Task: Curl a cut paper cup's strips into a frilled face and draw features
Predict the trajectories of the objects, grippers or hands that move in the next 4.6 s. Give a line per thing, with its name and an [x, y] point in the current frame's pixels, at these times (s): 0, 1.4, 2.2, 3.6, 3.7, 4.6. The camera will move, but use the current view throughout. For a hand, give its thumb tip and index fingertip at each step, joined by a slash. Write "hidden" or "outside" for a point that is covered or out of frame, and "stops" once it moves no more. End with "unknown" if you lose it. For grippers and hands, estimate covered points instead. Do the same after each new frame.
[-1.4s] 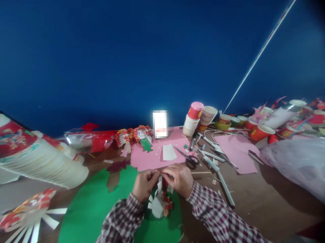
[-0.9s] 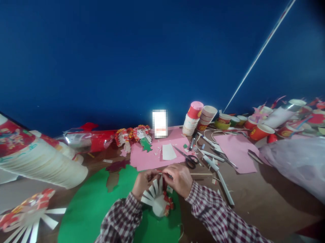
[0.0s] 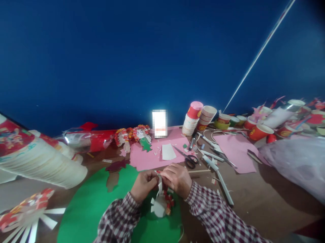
red and white paper cup cut into strips: [161, 202] [159, 198] [158, 197] [156, 193] [156, 193] [158, 191]
left hand: [161, 177]/[159, 182] [160, 178]/[160, 174] [160, 174]/[157, 184] [158, 176]/[156, 170] [158, 176]/[154, 167] [160, 174]/[158, 183]

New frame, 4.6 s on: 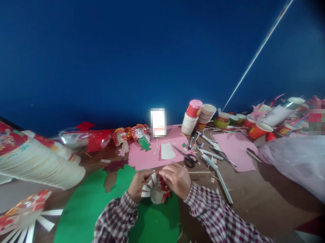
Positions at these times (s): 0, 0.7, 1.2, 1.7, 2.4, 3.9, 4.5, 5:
left hand: [158, 173]/[157, 182] [160, 179]/[160, 178] [160, 179]/[161, 176] [158, 175]/[156, 184] [159, 179]/[156, 184] unknown

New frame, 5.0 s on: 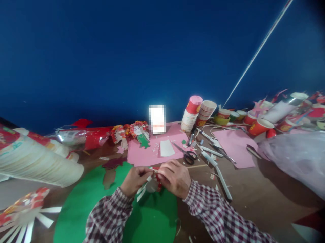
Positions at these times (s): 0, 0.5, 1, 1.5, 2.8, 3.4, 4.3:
thin wooden stick: [191, 167] [175, 158] [177, 158] [188, 160] [190, 165] [188, 165] [188, 161]
left hand: [154, 174]/[155, 175] [152, 169]/[152, 170] [153, 169]/[153, 172] [155, 173]/[154, 173] [155, 175]/[154, 168] [155, 174]/[153, 168] [154, 174]/[155, 172]

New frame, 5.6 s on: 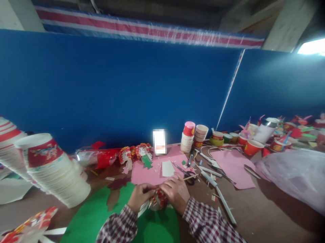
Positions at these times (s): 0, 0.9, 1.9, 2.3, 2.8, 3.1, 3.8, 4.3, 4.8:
red and white paper cup cut into strips: [157, 199] [156, 196] [157, 195] [156, 191] [157, 203] [160, 204] [161, 208] [161, 212] [159, 211]
thin wooden stick: [186, 179] [193, 190] [191, 191] [193, 192] [193, 191] [192, 191] [192, 191] stops
left hand: [157, 191]/[157, 189] [144, 176]/[152, 176] [139, 178]/[150, 174] [153, 182]/[152, 177] [158, 186]/[157, 189] [159, 189]/[156, 192] [152, 186]/[163, 196] [164, 199]/[161, 194] [162, 192]/[162, 189]
right hand: [161, 189]/[160, 189] [166, 185]/[163, 183] [163, 189]/[163, 182] [162, 191]/[165, 182] [162, 193]/[165, 183] [166, 188]/[166, 189] [168, 187]/[168, 188] [165, 190]/[166, 192] [163, 192]/[164, 188]

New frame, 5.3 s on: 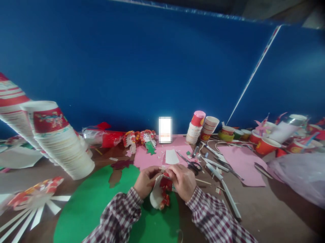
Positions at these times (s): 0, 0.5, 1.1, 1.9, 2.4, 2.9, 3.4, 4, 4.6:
red and white paper cup cut into strips: [159, 194] [158, 195] [159, 195] [158, 197] [159, 198] [159, 199] [159, 200] stops
left hand: [164, 175]/[164, 172] [163, 173]/[163, 171] [162, 172]/[164, 172] [162, 172]/[164, 173] [162, 170]/[161, 179] [163, 171]/[163, 176] [164, 173]/[164, 178] [165, 176]/[164, 179] [165, 176]/[161, 181]
right hand: [170, 170]/[168, 172] [169, 171]/[165, 170] [169, 172]/[164, 169] [168, 172]/[163, 170] [167, 173]/[164, 172] [168, 173]/[163, 171] [167, 174]/[165, 174] stops

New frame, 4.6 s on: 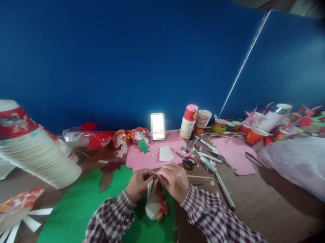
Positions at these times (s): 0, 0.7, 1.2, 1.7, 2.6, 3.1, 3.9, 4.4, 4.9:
red and white paper cup cut into strips: [155, 202] [154, 198] [155, 198] [156, 197] [156, 194] [154, 194] [158, 193] [157, 193] [158, 189]
left hand: [158, 175]/[155, 180] [156, 177]/[156, 177] [157, 175]/[157, 176] [157, 173]/[156, 174] [159, 177]/[154, 163] [157, 177]/[154, 164] [157, 175]/[153, 163] [158, 175]/[152, 161] [158, 177]/[157, 174]

